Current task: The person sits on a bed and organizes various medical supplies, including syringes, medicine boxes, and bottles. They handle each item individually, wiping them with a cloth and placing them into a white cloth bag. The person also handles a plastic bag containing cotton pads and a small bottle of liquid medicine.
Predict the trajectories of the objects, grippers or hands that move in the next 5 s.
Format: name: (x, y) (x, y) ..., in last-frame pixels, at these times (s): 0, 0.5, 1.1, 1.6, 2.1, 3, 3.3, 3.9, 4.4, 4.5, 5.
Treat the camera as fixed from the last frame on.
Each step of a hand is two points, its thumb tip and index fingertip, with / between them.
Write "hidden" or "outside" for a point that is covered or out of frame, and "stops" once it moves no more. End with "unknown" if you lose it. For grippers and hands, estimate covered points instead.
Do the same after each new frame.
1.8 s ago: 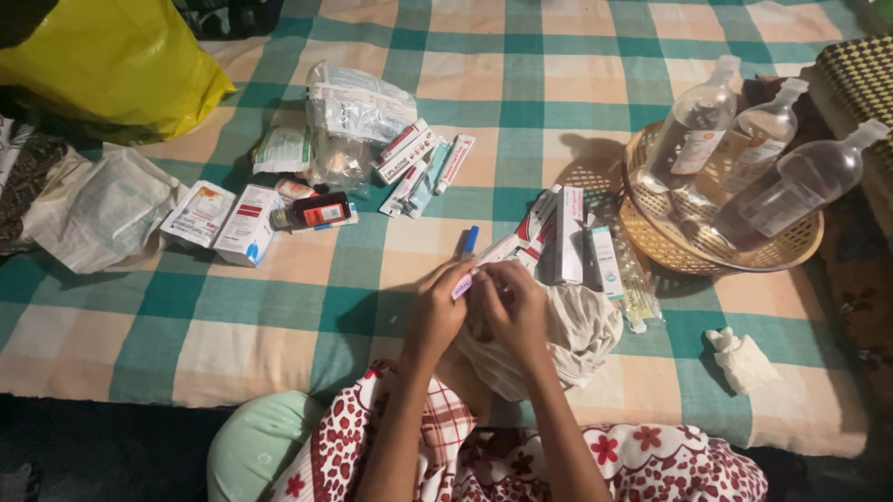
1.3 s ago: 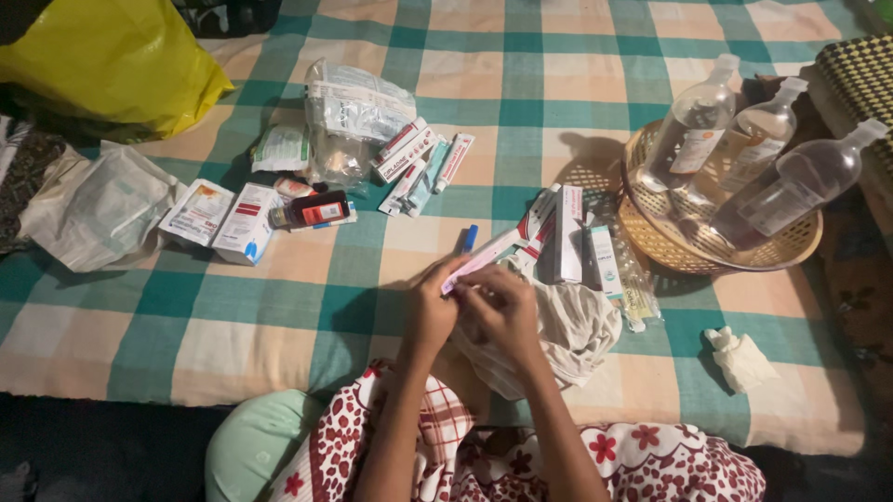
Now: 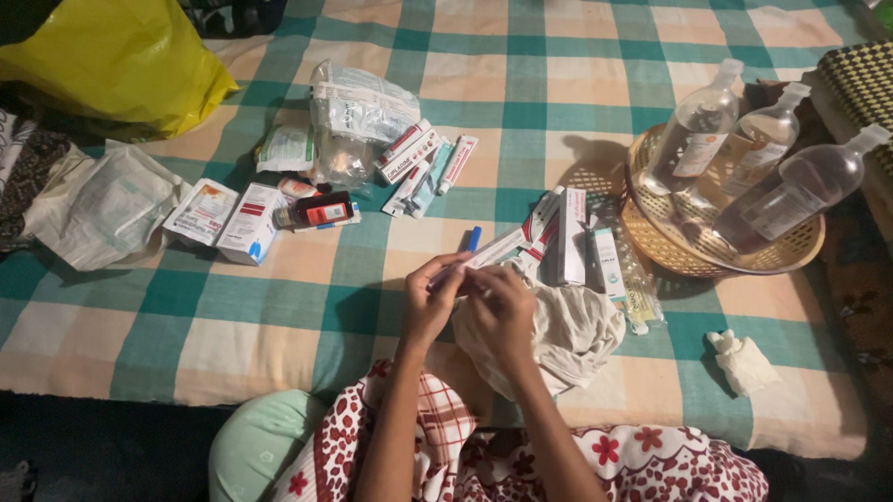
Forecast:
pink and white syringe packet: (477, 261) (479, 266) (475, 255) (475, 281) (479, 273) (483, 257) (494, 272) (482, 279) (451, 252) stops
clear pen with blue cap: (470, 245) (470, 245) (470, 245) (470, 245) (470, 245) (470, 245) (470, 245) (470, 245) (470, 245) (470, 245) (466, 271)
left hand: (460, 267)/(469, 256) (463, 266)/(470, 266) (444, 264)/(454, 269) (456, 266)/(474, 275) (464, 276)/(475, 279) (461, 267)/(480, 264) (469, 280)/(480, 271) (459, 283)/(469, 271) (431, 264)/(438, 251) stops
right hand: (473, 289)/(468, 271) (503, 271)/(502, 253) (452, 302)/(443, 290) (516, 266)/(515, 250) (518, 271)/(517, 251) (493, 279)/(491, 271) (542, 259)/(546, 247) (520, 270)/(520, 254) (498, 284)/(494, 283) (483, 284)/(480, 284) (445, 315)/(449, 297)

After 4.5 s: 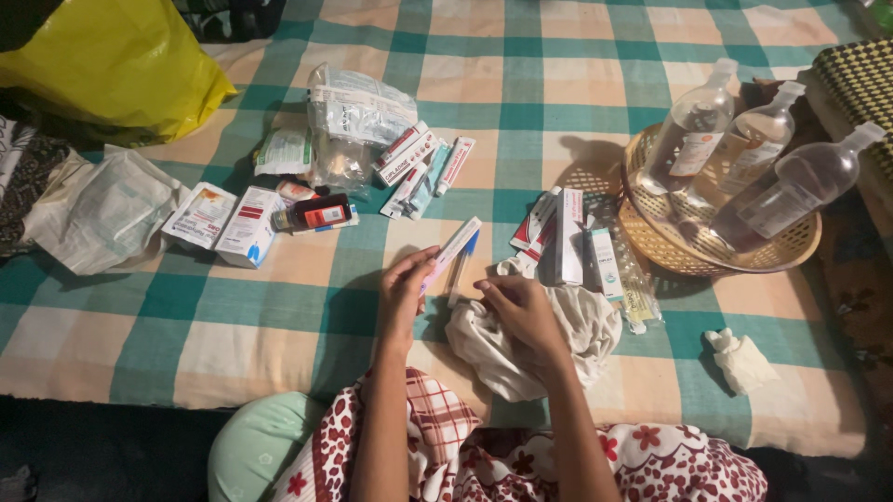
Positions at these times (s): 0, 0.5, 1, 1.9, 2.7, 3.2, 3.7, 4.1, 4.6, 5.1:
pink and white syringe packet: (449, 254) (450, 255) (448, 255) (434, 238) (421, 232) (410, 233) (432, 249) stops
clear pen with blue cap: (462, 265) (462, 269) (479, 260) (481, 259) (484, 273) (461, 261) (449, 267) (457, 269) hidden hidden
left hand: (430, 263)/(437, 252) (431, 265)/(438, 253) (429, 265)/(436, 253) (430, 278)/(435, 240) (448, 284)/(426, 230) (436, 261)/(430, 237) (443, 265)/(394, 232) (446, 269)/(414, 236) (448, 270)/(426, 240) (453, 271)/(431, 239)
right hand: (481, 286)/(479, 285) (443, 316)/(447, 298) (473, 294)/(473, 282) (534, 270)/(515, 262) (544, 270)/(528, 266) (512, 272)/(509, 266) (482, 285)/(477, 277) stops

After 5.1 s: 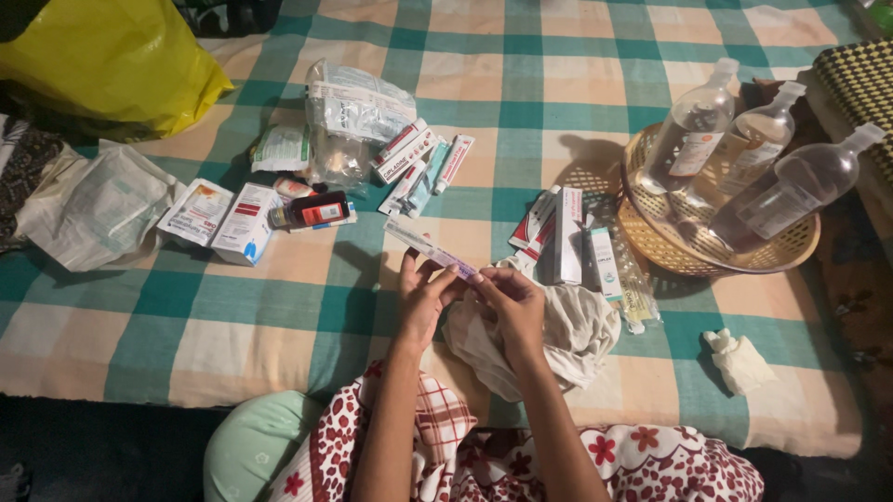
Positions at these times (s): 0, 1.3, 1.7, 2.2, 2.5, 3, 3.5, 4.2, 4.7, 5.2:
pink and white syringe packet: (431, 251) (435, 253) (423, 256) (458, 248) (481, 267) (460, 246) (434, 243) (614, 248) stops
white cloth: (533, 336) (540, 326) (544, 330) (551, 328) (548, 330) (551, 325) (549, 334) (521, 331) (541, 323) (541, 313)
white and red ointment tube: (452, 163) (452, 163) (452, 163) (452, 163) (452, 163) (452, 163) (452, 163) (452, 163) (454, 159) (419, 235)
left hand: (451, 269)/(429, 237) (444, 266)/(445, 255) (440, 268)/(431, 247) (433, 260)/(458, 255) (477, 287)/(485, 266) (447, 270)/(463, 268) (433, 257)/(432, 236) (423, 262)/(420, 250) (456, 194)/(455, 176) (410, 259)/(403, 227)
right hand: (481, 280)/(481, 276) (478, 286)/(480, 270) (448, 323)/(444, 302) (445, 303)/(437, 273) (497, 274)/(501, 238) (470, 309)/(455, 254) (487, 281)/(492, 255) (623, 269)/(640, 257) (449, 307)/(460, 291) (535, 252)/(537, 254)

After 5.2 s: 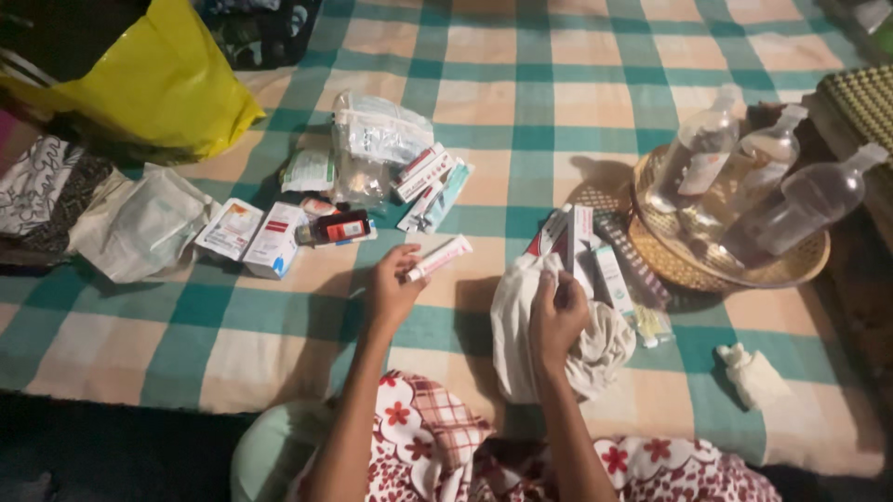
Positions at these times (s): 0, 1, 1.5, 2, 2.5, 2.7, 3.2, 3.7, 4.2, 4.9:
white and red ointment tube: (438, 258) (451, 294) (450, 280) (447, 280) (446, 284) (448, 283) (440, 284) (438, 283) (579, 240) hidden
left hand: (429, 281)/(423, 251) (426, 320)/(429, 300) (427, 300)/(433, 292) (411, 283)/(426, 299) (433, 306)/(439, 301) (432, 307)/(438, 300) (423, 303)/(429, 290) (418, 299)/(422, 286) (571, 278)/(575, 254) (453, 246)/(446, 224)
right hand: (548, 275)/(550, 277) (449, 316)/(437, 296) (494, 277)/(496, 260) (431, 338)/(413, 317) (459, 289)/(458, 271) (470, 276)/(466, 262) (470, 289)/(473, 269) (475, 293)/(474, 281) (462, 332)/(459, 312) (456, 336)/(457, 322)

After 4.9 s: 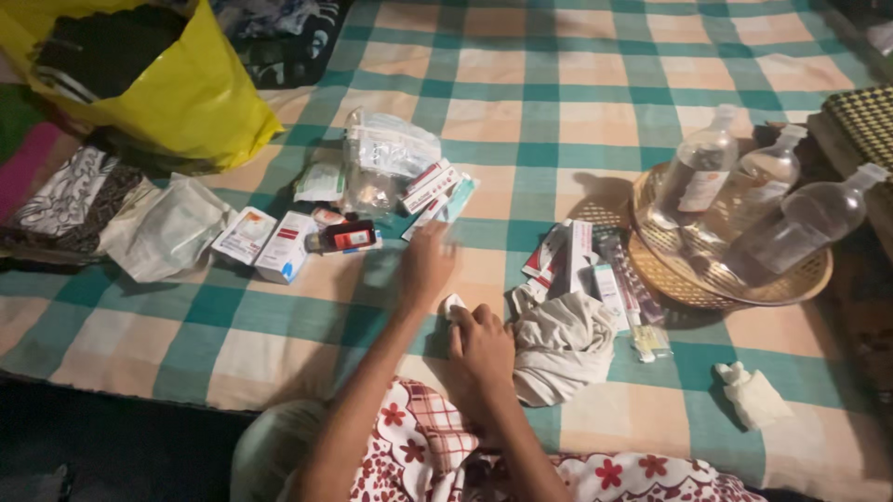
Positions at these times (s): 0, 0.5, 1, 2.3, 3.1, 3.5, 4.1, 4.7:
white cloth: (555, 346) (554, 345) (556, 333) (548, 330) (551, 330) (539, 329) stops
brown medicine bottle with red label: (343, 238) (343, 242) (443, 283) (426, 300) (441, 287) (425, 285) (408, 287) (421, 294)
left hand: (455, 243)/(448, 222) (355, 257)/(335, 231) (445, 305)/(438, 268) (426, 267)/(434, 285) (451, 265)/(433, 275) (412, 247)/(427, 266) (406, 262)/(423, 270) (402, 271)/(415, 258)
right hand: (456, 330)/(458, 317) (448, 323)/(452, 314) (469, 295)/(476, 272) (434, 311)/(435, 275) (437, 315)/(455, 296) (428, 315)/(448, 277) (414, 317)/(417, 279) (415, 319)/(434, 295)

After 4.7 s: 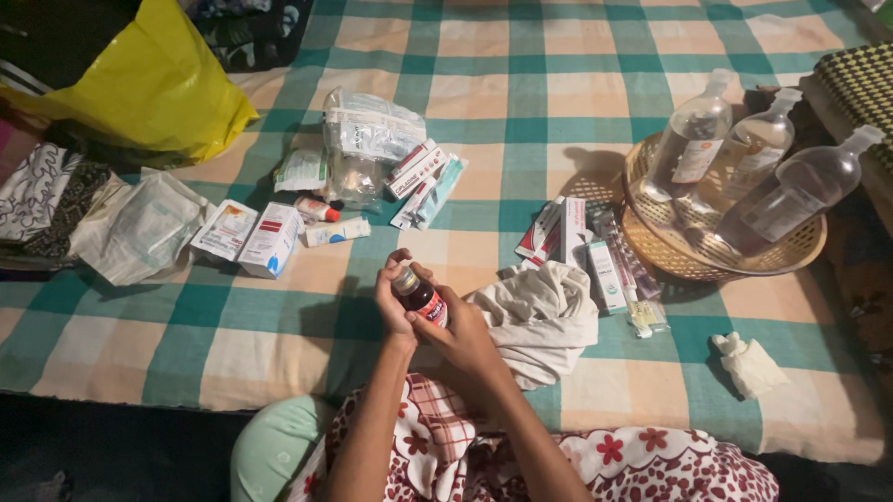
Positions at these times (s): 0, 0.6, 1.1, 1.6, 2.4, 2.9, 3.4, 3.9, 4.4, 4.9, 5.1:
white cloth: (537, 322) (536, 323) (535, 318) (531, 323) (550, 317) (529, 325) (537, 323) (531, 323) (507, 331) (529, 319) (523, 323)
brown medicine bottle with red label: (420, 297) (428, 282) (537, 228) (464, 221) stops
teal syringe packet: (438, 192) (438, 192) (438, 192) (442, 192) (444, 275) (412, 289) (425, 302) (416, 291) (376, 283) (422, 295) (421, 281)
left hand: (395, 269)/(408, 255) (383, 250)/(398, 245) (529, 183)/(533, 206) (435, 229)/(435, 212) (440, 312)/(451, 268) (400, 252)/(438, 242) (424, 254)/(462, 263) (403, 259)/(439, 258) (354, 251)/(378, 254) (440, 277)/(451, 259) (412, 251)/(440, 251)
right hand: (412, 319)/(430, 292) (424, 314)/(443, 276) (434, 331)/(438, 292) (421, 321)/(421, 303) (474, 273)/(491, 230) (416, 331)/(398, 288) (440, 292)/(429, 255) (425, 301)/(416, 282) (414, 341)/(401, 340) (459, 290)/(459, 250) (434, 316)/(414, 272)

